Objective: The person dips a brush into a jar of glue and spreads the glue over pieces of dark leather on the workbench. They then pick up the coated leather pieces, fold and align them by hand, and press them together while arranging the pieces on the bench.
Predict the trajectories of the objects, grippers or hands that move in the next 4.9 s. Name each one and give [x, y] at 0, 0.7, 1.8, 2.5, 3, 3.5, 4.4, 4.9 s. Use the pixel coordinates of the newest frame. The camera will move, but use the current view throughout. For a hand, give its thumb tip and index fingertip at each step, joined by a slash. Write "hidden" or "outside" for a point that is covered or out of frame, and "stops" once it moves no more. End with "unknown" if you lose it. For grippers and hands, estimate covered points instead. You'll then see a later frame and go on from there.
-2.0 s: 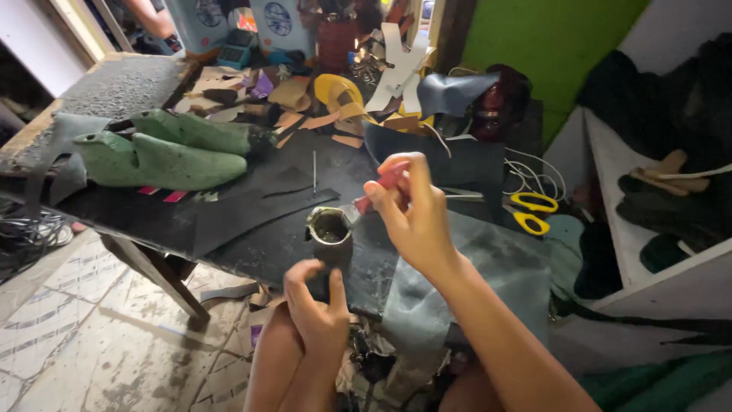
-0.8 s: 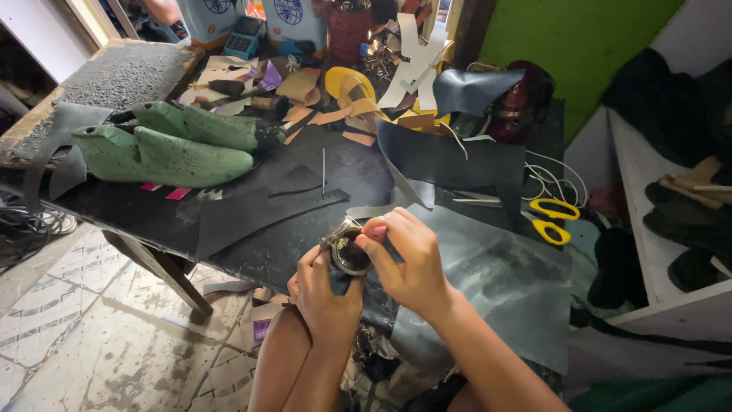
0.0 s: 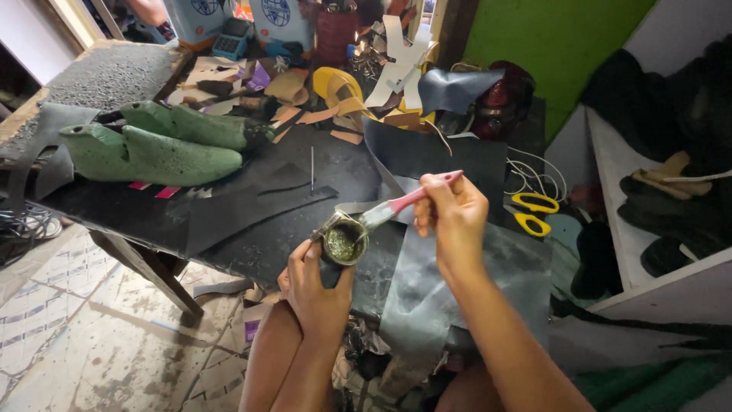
open glue jar: [342, 245] [329, 235] [337, 233] stops
red-handled brush: [408, 200] [505, 200] [579, 241] [632, 220] [612, 217] [580, 262] [603, 320] [611, 341]
large grey leather sheet: [469, 280] [469, 280] [473, 287] [498, 255] [493, 251] [504, 234] stops
left hand: [352, 262]/[320, 239] [347, 260]/[309, 238] [390, 319]/[388, 335] [425, 268]/[422, 275] [419, 277]/[415, 273] [416, 286]/[412, 282] [426, 213]/[437, 197] [427, 219]/[440, 204]
right hand: [428, 180]/[425, 186] [535, 198]/[529, 216] [595, 236]/[585, 240] [661, 223]/[654, 229] [639, 215]/[630, 218] [602, 255]/[587, 260] unknown

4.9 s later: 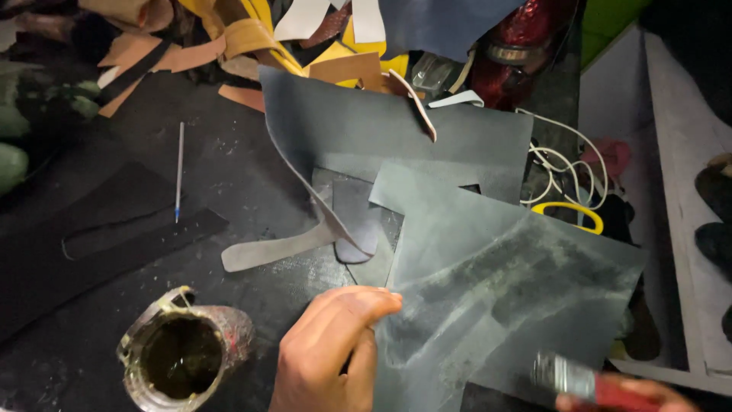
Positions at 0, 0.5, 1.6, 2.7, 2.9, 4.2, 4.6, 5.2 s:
red-handled brush: [600, 388] outside outside [538, 402] outside [559, 334] [564, 321] [582, 315]
left hand: [362, 323]/[386, 305] outside/[392, 343] outside/[384, 337] outside/[389, 336] outside/[390, 338] outside/[391, 339] stops
right hand: [637, 379]/[594, 382] [488, 401]/[482, 400] [455, 406]/[462, 399] [504, 396]/[518, 386] outside [533, 321]/[541, 326] [535, 316]/[552, 327] [556, 312]/[569, 317]

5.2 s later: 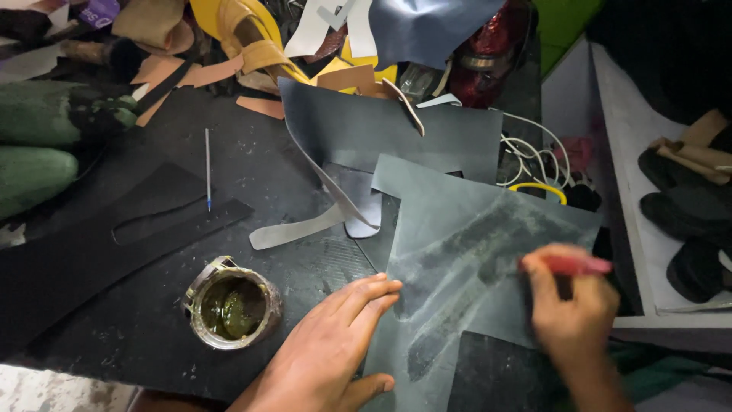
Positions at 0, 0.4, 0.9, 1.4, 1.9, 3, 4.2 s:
red-handled brush: [549, 264] [528, 284] [542, 257] [542, 245] [581, 217] [700, 245] [654, 218]
large grey leather sheet: [472, 263] [472, 263] [472, 263] [472, 263] [472, 263] [495, 309] [500, 318]
left hand: [387, 386]/[396, 296] [387, 387]/[396, 297] [386, 389]/[396, 298] [386, 389]/[396, 300] [385, 391]/[396, 305] [392, 396]/[401, 317] [426, 287]/[424, 207]
right hand: [529, 266]/[539, 268] [513, 272]/[524, 272] [516, 249]/[527, 251] [521, 236]/[527, 233] [558, 212]/[561, 215] [712, 230]/[688, 228] [718, 180]/[676, 207]

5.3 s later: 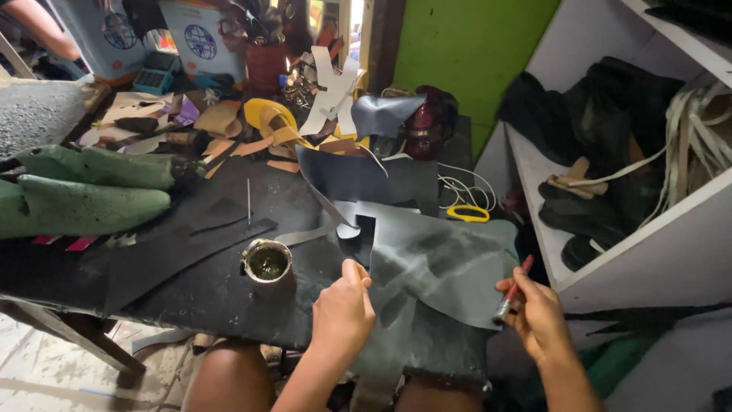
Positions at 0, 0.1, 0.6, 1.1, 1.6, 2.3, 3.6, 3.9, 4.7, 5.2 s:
open glue jar: [269, 268] [269, 268] [269, 268] [269, 268] [269, 268] [269, 268] [284, 277] [288, 276] [275, 256] [275, 256]
red-handled brush: [512, 291] [512, 295] [538, 294] [512, 339] [622, 369] [359, 233] [287, 275] [313, 253] [506, 300] [607, 325]
large grey leather sheet: [432, 272] [432, 275] [439, 280] [422, 299] [423, 306] [374, 309] [374, 309] [374, 309] [374, 309] [410, 287]
left hand: [367, 281]/[360, 280] [365, 282]/[359, 280] [367, 284]/[367, 277] [340, 303]/[332, 289] [339, 308]/[331, 296] [291, 290]/[211, 264] [283, 299]/[249, 263] [281, 302]/[251, 261] [285, 287]/[233, 260] [346, 307]/[334, 300]
right hand: [519, 271]/[505, 287] [520, 275]/[504, 287] [549, 273]/[528, 281] [521, 324]/[508, 345] [636, 361]/[621, 368] [364, 231]/[357, 219] [281, 284]/[279, 275] [312, 245]/[313, 245] [655, 313]/[660, 317] [620, 334]/[611, 336]

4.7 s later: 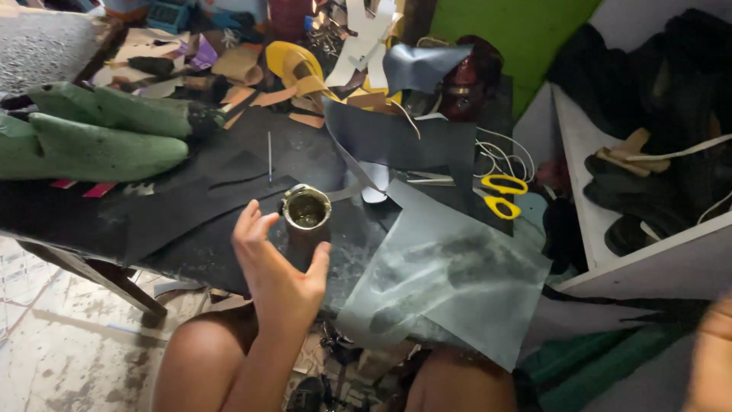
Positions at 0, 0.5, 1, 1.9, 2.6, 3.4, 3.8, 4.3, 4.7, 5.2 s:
red-handled brush: [560, 277] [663, 310] [567, 294] [585, 326] [588, 296] [506, 287] [510, 291] [536, 275] [538, 274] [549, 261]
large grey leather sheet: [448, 278] [460, 254] [462, 233] [462, 231] [462, 224] [461, 225] [461, 227] [463, 231] [463, 235] [465, 244]
left hand: [324, 246]/[274, 215] [384, 271]/[372, 263] [387, 261]/[374, 249] [381, 259]/[372, 256] [386, 248]/[377, 246] stops
right hand: outside [677, 321]/[665, 322] [588, 290]/[564, 292] [600, 314]/[579, 321] [581, 285]/[573, 286] [497, 275]/[503, 271] [499, 278]/[503, 276] [508, 274]/[508, 269] [509, 269]/[513, 271] [527, 258]/[529, 257]

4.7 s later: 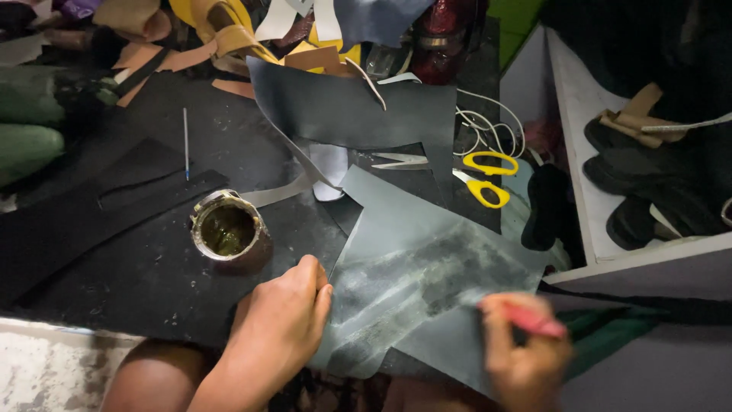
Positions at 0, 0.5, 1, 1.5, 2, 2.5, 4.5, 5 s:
red-handled brush: [517, 314] [532, 298] [474, 268] [468, 267] [515, 236] [541, 240] [522, 370] hidden
large grey leather sheet: [423, 277] [425, 287] [416, 287] [419, 294] [427, 291] [424, 294] [411, 303] [411, 303]
left hand: [328, 288]/[317, 283] [328, 290]/[316, 286] [328, 287]/[314, 287] [329, 292]/[318, 290] [330, 293]/[317, 290] [325, 288]/[314, 289] [240, 283]/[217, 275] [272, 247]/[214, 222]
right hand: [482, 305]/[487, 308] [505, 292]/[507, 292] [465, 270]/[464, 269] [487, 253]/[478, 256] [508, 228]/[520, 230] [561, 229]/[556, 231] [513, 388]/[508, 364] unknown

